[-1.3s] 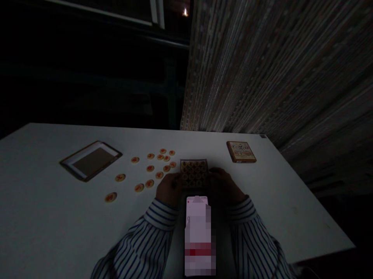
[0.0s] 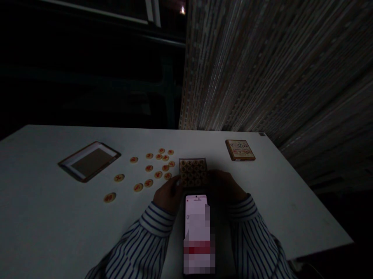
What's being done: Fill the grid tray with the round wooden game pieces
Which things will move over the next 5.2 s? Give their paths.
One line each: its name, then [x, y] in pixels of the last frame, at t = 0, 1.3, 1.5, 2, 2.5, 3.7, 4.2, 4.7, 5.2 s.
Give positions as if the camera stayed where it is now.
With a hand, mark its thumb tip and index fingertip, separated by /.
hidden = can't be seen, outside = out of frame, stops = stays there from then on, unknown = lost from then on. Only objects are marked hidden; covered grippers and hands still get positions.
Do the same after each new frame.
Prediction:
round wooden game piece with red character: [168, 176] [168, 177] [169, 177] [169, 177] [171, 175] [187, 175] [195, 177] hidden hidden
left hand: [182, 184]/[181, 177] [169, 180]/[167, 174] [169, 178]/[168, 173] [169, 178]/[168, 172] [172, 175]/[170, 169] [190, 177]/[188, 170] [193, 176]/[195, 172] [193, 178]/[195, 177] [182, 175]/[183, 172]
right hand: [208, 184]/[204, 174] [208, 179]/[206, 171] [207, 179]/[205, 171] [206, 180]/[205, 171] [206, 180]/[204, 171] [207, 179]/[205, 171] [202, 182]/[199, 176] [199, 185]/[196, 176] [204, 180]/[202, 174]

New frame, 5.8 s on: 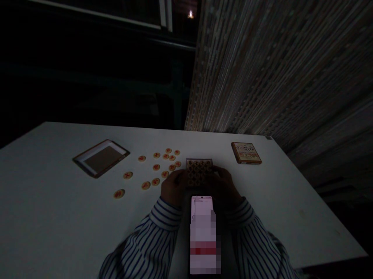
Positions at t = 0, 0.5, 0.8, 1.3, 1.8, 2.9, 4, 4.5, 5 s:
left hand: [186, 174]/[187, 172] [186, 174]/[186, 172] [186, 175]/[186, 172] [185, 175]/[186, 173] [185, 175]/[186, 173] [185, 175]/[185, 173] [184, 176]/[185, 174] [167, 174]/[166, 169] [166, 176]/[165, 169]
right hand: [207, 183]/[207, 176] [207, 184]/[206, 176] [206, 184]/[206, 177] [206, 184]/[205, 177] [205, 183]/[206, 177] [213, 181]/[212, 175] [213, 180]/[211, 175] [205, 181]/[203, 179] [200, 185]/[196, 180]

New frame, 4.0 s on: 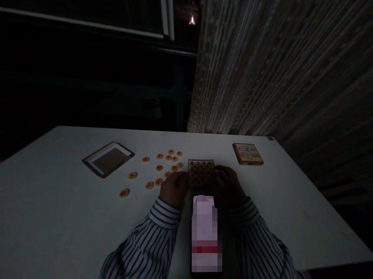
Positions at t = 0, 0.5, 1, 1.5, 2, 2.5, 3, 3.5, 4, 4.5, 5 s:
round wooden game piece with red character: [167, 174] [168, 174] [169, 174] [169, 174] [170, 170] [185, 172] hidden hidden hidden hidden hidden
left hand: [186, 176]/[187, 174] [169, 175]/[168, 169] [169, 176]/[168, 170] [169, 175]/[169, 170] [172, 173]/[168, 166] [185, 174]/[183, 166] [198, 183]/[197, 184] [199, 186]/[201, 186] [193, 183]/[193, 180] stops
right hand: [215, 180]/[213, 175] [207, 181]/[205, 179] [201, 185]/[197, 181] [202, 185]/[198, 182] [203, 183]/[200, 181] [207, 178]/[204, 178] [201, 181]/[200, 180] [201, 182]/[198, 180] [201, 185]/[196, 182] [202, 182]/[198, 179] [200, 184]/[195, 179]

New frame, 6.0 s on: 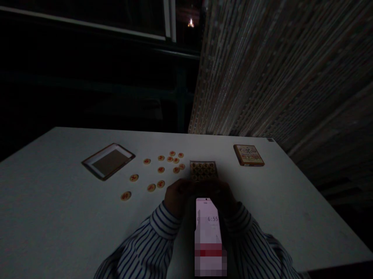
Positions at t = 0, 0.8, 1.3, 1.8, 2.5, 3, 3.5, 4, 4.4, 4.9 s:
left hand: [195, 185]/[194, 185] [195, 184]/[196, 183] [197, 184]/[196, 182] [198, 184]/[198, 183] [186, 179]/[187, 178] stops
right hand: [204, 185]/[199, 184] [203, 187]/[196, 184] [201, 187]/[198, 181] [200, 191]/[198, 181] [203, 185]/[202, 179] stops

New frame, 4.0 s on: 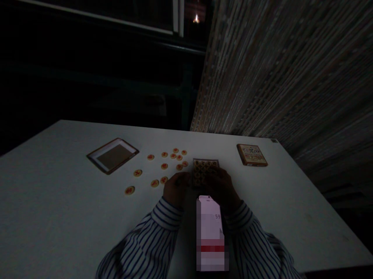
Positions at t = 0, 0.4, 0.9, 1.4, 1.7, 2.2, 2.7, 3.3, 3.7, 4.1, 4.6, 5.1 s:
left hand: [188, 176]/[189, 176] [188, 176]/[190, 175] [188, 177]/[190, 176] [189, 176]/[190, 176] [189, 177]/[190, 176] [188, 176]/[189, 176] [189, 177]/[190, 176] [189, 177]/[190, 176] [185, 176]/[184, 172] [180, 171]/[178, 162] stops

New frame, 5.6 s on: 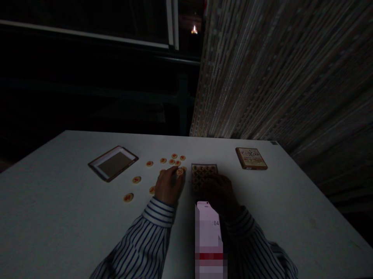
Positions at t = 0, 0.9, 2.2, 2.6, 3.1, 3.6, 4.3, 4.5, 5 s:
left hand: [182, 174]/[179, 168] [191, 184]/[188, 176] [192, 185]/[194, 180] [193, 185]/[194, 182] [188, 183]/[189, 179] stops
right hand: [206, 188]/[204, 185] [204, 183]/[200, 179] [199, 188]/[195, 182] [198, 188]/[195, 181] [199, 186]/[197, 183] [197, 189]/[196, 183] stops

